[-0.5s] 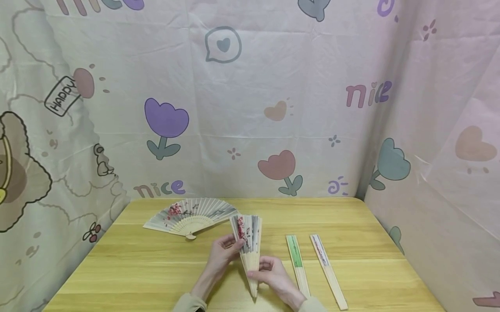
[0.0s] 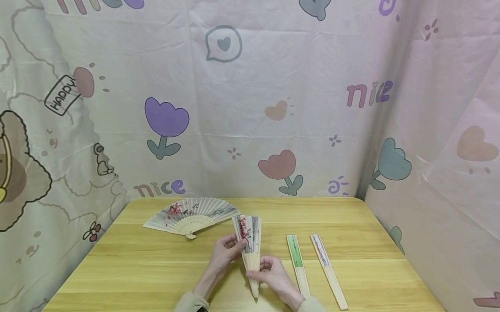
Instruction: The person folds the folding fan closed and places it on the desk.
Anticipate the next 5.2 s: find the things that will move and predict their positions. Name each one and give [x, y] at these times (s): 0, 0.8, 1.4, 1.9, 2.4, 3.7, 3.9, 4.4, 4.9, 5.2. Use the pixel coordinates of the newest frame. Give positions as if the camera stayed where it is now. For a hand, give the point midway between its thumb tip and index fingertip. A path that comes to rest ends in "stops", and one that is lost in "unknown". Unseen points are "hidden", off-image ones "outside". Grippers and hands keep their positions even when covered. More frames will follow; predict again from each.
white folding fan with red blossoms: [251, 252] [251, 254] [252, 254] [252, 255] [252, 257] [251, 258] [251, 259] [255, 259] [261, 257] [263, 256]
left hand: [241, 243] [242, 243] [244, 244] [245, 244] [246, 244] [245, 242] [248, 243] [253, 242] [259, 241] [261, 241]
right hand: [244, 275] [245, 277] [245, 280] [246, 280] [246, 282] [244, 279] [245, 282] [252, 283] [259, 274] [261, 273]

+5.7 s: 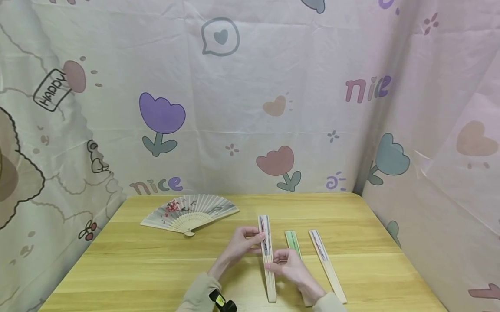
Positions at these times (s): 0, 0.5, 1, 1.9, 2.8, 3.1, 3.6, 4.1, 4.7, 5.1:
white folding fan with red blossoms: [267, 257] [270, 263] [274, 268] [275, 272] [276, 266] stops
left hand: [262, 239] [260, 236] [264, 241] [258, 237] [209, 220] [179, 219] [156, 226] [153, 230] [153, 230] [157, 227]
right hand: [263, 269] [267, 273] [272, 277] [271, 270] [246, 246] [235, 239] [216, 232] [198, 227] [195, 223] [197, 223]

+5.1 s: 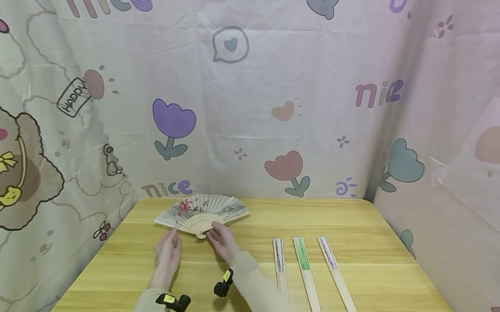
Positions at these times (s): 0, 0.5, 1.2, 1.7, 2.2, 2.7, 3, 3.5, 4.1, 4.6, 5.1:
folding fan with blossoms and gray landscape: [201, 213] [203, 213] [219, 206] [230, 210] [239, 219] [241, 227] [242, 231] [244, 235] [244, 244] [242, 251] [242, 255]
left hand: [167, 228] [172, 224] [185, 223] [199, 223] [213, 227] [219, 232] [223, 234] [228, 236] [234, 236] stops
right hand: [205, 226] [210, 228] [230, 227] [240, 232] [244, 242] [243, 249] [243, 252] [241, 256] [237, 266] [237, 276] [237, 281]

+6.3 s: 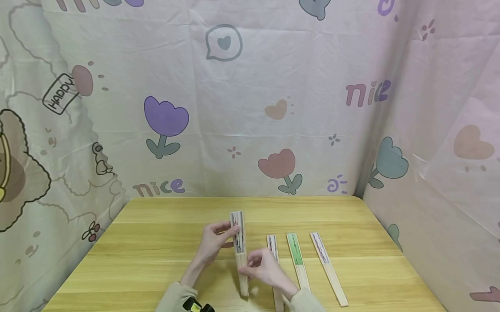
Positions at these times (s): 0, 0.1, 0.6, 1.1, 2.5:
folding fan with blossoms and gray landscape: [240, 251] [240, 251] [241, 253] [242, 254] [247, 267]
left hand: [233, 230] [233, 230] [235, 232] [234, 233] [243, 240]
right hand: [236, 276] [236, 276] [238, 277] [239, 277] [246, 285]

